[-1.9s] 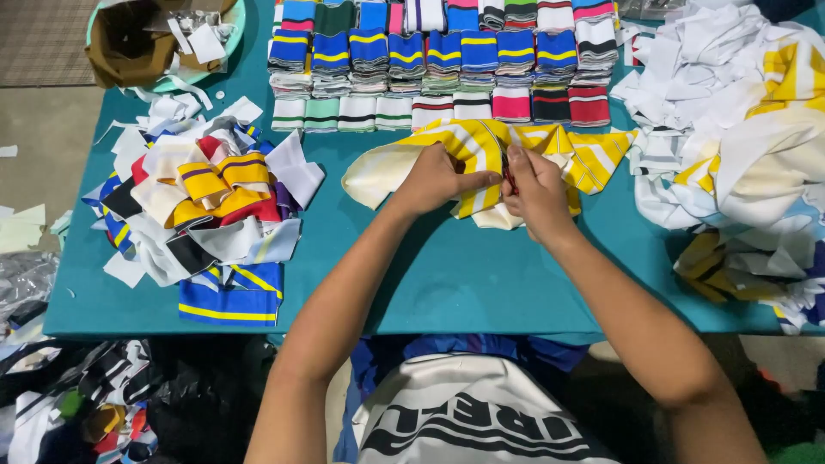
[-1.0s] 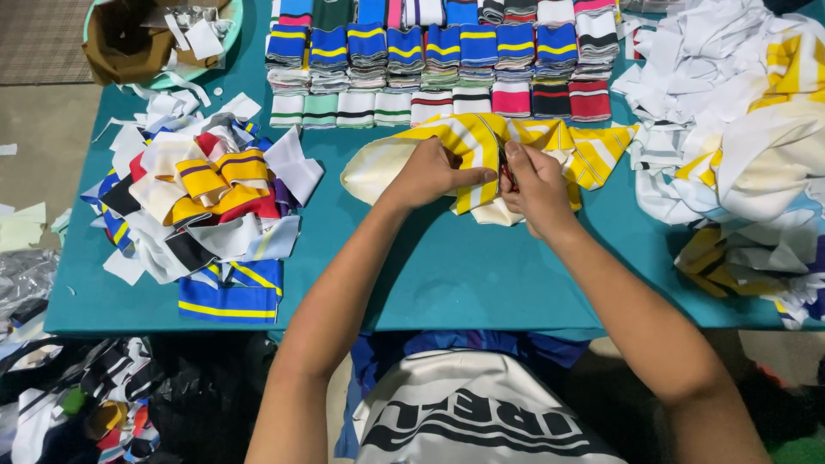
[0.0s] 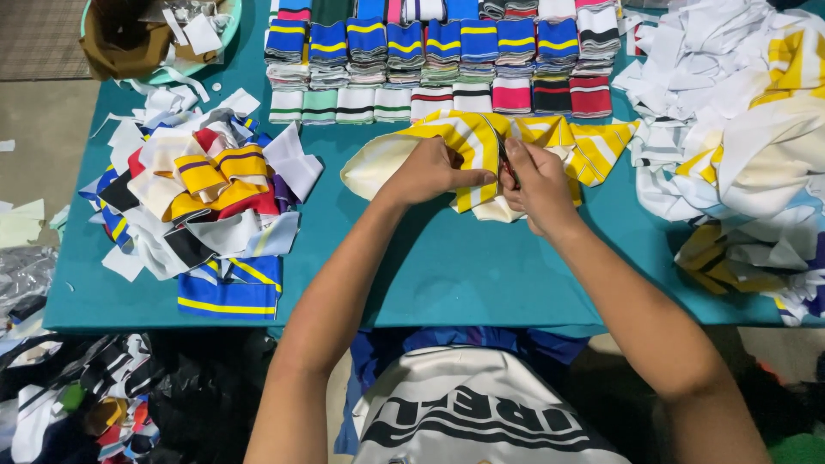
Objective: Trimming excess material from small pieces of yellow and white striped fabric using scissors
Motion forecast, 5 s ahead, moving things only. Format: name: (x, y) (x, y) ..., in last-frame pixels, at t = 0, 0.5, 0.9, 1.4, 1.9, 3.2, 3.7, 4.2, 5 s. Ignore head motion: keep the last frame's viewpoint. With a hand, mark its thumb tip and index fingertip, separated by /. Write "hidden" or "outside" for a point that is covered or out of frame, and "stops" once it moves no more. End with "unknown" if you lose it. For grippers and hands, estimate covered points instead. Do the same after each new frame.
yellow and white striped fabric: (480, 148) (479, 149) (480, 149) (477, 149) (477, 148) (489, 154) (479, 138) (460, 160) (474, 157)
small red-handled scissors: (504, 160) (503, 160) (504, 158) (503, 158) (503, 161) (559, 136) (635, 108) (574, 152) (580, 132)
left hand: (493, 181)/(468, 163) (495, 185)/(471, 167) (492, 190)/(468, 175) (487, 192)/(463, 183) (480, 195)/(461, 183) (454, 127)/(443, 149) (399, 116)/(410, 131) (375, 127)/(387, 128) (462, 149)/(454, 147)
right hand: (508, 137)/(504, 176) (506, 137)/(504, 177) (506, 137)/(500, 173) (505, 139)/(495, 173) (503, 139)/(494, 175) (520, 136)/(539, 126) (618, 129)/(602, 104) (563, 163)/(550, 147) (548, 124)/(557, 106)

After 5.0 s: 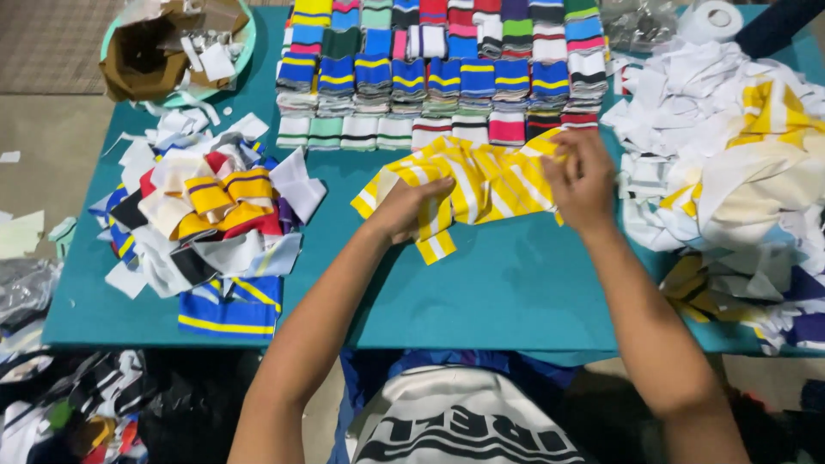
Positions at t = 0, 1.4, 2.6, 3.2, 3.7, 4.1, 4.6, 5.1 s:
yellow and white striped fabric: (477, 183) (487, 206) (488, 210) (485, 195) (483, 194) (486, 187) (474, 176) (476, 176)
small red-handled scissors: (576, 165) (535, 224) (523, 158) (599, 149) (520, 177) (522, 173) (501, 186) (491, 181)
left hand: (466, 176)/(458, 172) (458, 204)/(462, 196) (481, 207)/(484, 190) (459, 205)/(457, 195) (480, 177)/(465, 169) (468, 172)/(455, 168) (460, 160)/(451, 157) (466, 171)/(457, 163)
right hand: (546, 155)/(555, 140) (519, 236)/(515, 228) (499, 168)/(503, 156) (561, 155)/(563, 121) (492, 190)/(496, 172) (515, 173)/(506, 160) (493, 191)/(473, 185) (499, 173)/(484, 195)

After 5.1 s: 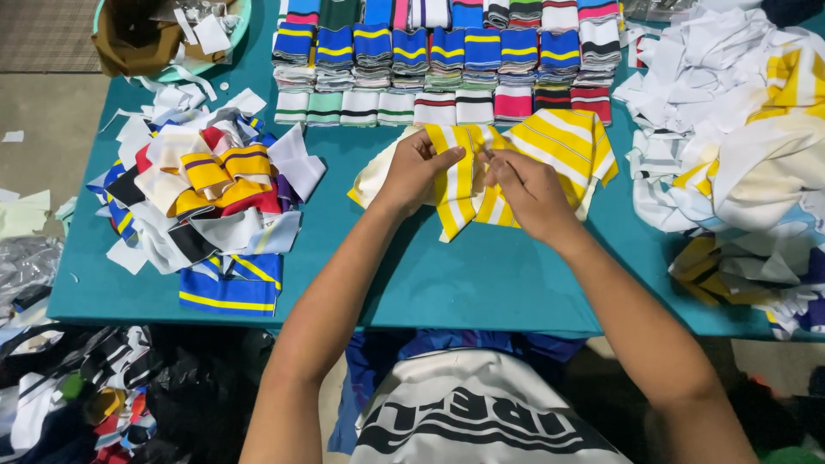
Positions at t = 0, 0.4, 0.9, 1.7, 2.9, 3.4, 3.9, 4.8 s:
yellow and white striped fabric: (474, 157) (495, 152) (487, 170) (486, 156) (478, 152) stops
small red-handled scissors: (490, 162) (479, 169) (498, 164) (594, 114) (490, 160) stops
left hand: (465, 152)/(456, 144) (457, 142)/(451, 121) (479, 170)/(467, 149) (456, 135)/(443, 130) (480, 162)/(462, 131) (483, 165)/(462, 130) (482, 167)/(461, 130) (493, 176)/(472, 136)
right hand: (498, 154)/(482, 176) (492, 155)/(482, 204) (512, 146)/(494, 180) (576, 149)/(580, 102) (497, 148)/(491, 189) (498, 146)/(490, 184) (498, 146)/(494, 186) (503, 145)/(497, 184)

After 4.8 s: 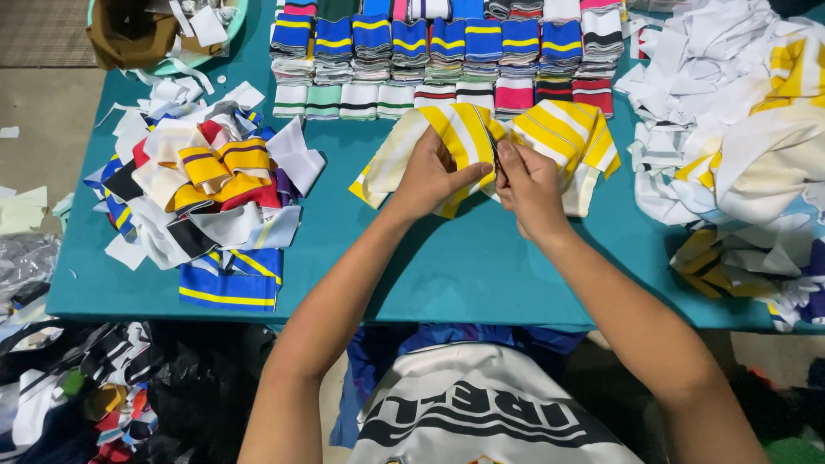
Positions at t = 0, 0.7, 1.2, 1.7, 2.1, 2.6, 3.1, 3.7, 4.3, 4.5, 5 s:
yellow and white striped fabric: (477, 147) (483, 149) (480, 150) (491, 144) (493, 139) (496, 144) (486, 168) (485, 171) (483, 144) (470, 148) (456, 154)
small red-handled scissors: (495, 152) (501, 154) (522, 149) (590, 111) (613, 106) (598, 121) (584, 134) (558, 142) (608, 119) (539, 146) (513, 171)
left hand: (493, 171)/(471, 130) (481, 186)/(465, 139) (454, 117)/(447, 112) (464, 153)/(457, 135) (433, 130)/(454, 125) (426, 134)/(436, 129) (453, 166)/(425, 149) (464, 187)/(474, 154) (431, 166)/(435, 120) (433, 157)/(432, 113) (437, 179)/(431, 117)
right hand: (503, 140)/(496, 179) (506, 139)/(499, 176) (501, 147)/(516, 139) (570, 119)/(579, 88) (594, 122)/(585, 108) (600, 140)/(591, 132) (561, 140)/(569, 118) (539, 145)/(526, 126) (583, 116)/(580, 101) (514, 179)/(524, 125) (497, 192)/(490, 127)

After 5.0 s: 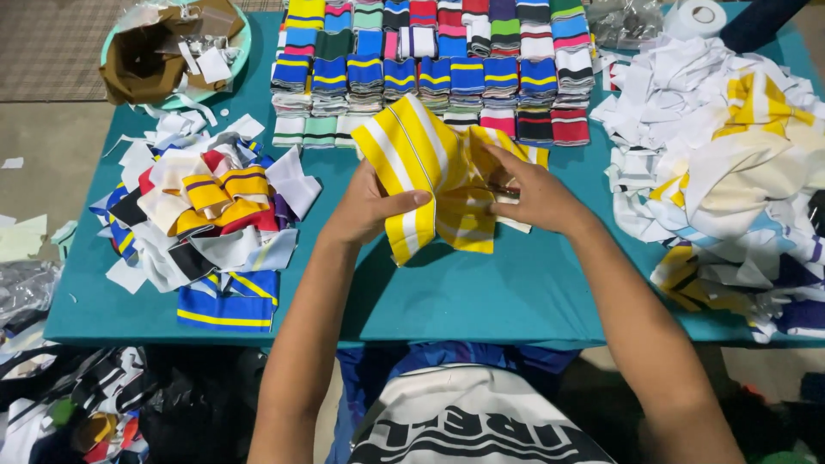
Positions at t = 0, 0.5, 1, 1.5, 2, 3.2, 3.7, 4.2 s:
yellow and white striped fabric: (449, 175) (441, 194) (466, 169) (491, 202) (486, 186) (476, 157) (485, 154) (484, 154)
small red-handled scissors: (503, 191) (503, 187) (644, 123) (586, 137) (529, 162) (480, 179) stops
left hand: (431, 198)/(425, 142) (422, 228)/(427, 170) (409, 198)/(392, 149) (438, 191)/(430, 180) (445, 165)/(442, 163) (474, 182)/(452, 138) stops
right hand: (488, 211)/(480, 151) (506, 202)/(501, 187) (612, 141)/(608, 129) (561, 150)/(555, 130) (521, 170)/(514, 158) (488, 157)/(482, 200) stops

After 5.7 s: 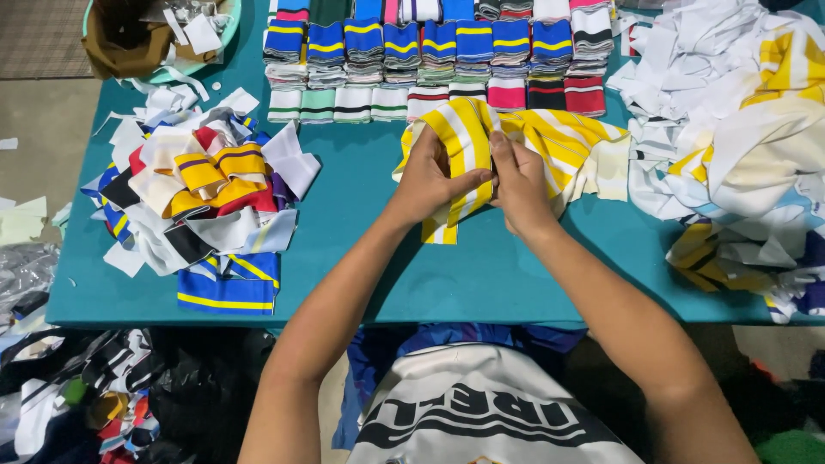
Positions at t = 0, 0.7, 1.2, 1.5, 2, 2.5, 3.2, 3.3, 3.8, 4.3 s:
yellow and white striped fabric: (482, 139) (479, 140) (482, 141) (483, 146) (485, 148) (484, 148) (485, 146) (483, 142) (467, 124) (473, 191)
small red-handled scissors: (494, 157) (491, 155) (493, 157) (496, 159) (497, 158) (496, 154) (530, 132) (534, 129) (608, 129) (571, 142)
left hand: (484, 175)/(461, 124) (482, 174)/(459, 120) (481, 178)/(461, 128) (491, 183)/(473, 125) (488, 187)/(473, 129) (475, 190)/(464, 130) (468, 169)/(447, 110) (459, 150)/(426, 99) (410, 169)/(373, 106) (386, 158)/(405, 176)
right hand: (494, 132)/(491, 174) (492, 129)/(490, 174) (496, 129)/(493, 171) (497, 126)/(494, 167) (501, 126)/(495, 167) (502, 124)/(497, 167) (505, 124)/(494, 145) (498, 141)/(521, 122) (584, 153)/(588, 143) (549, 146)/(553, 139)

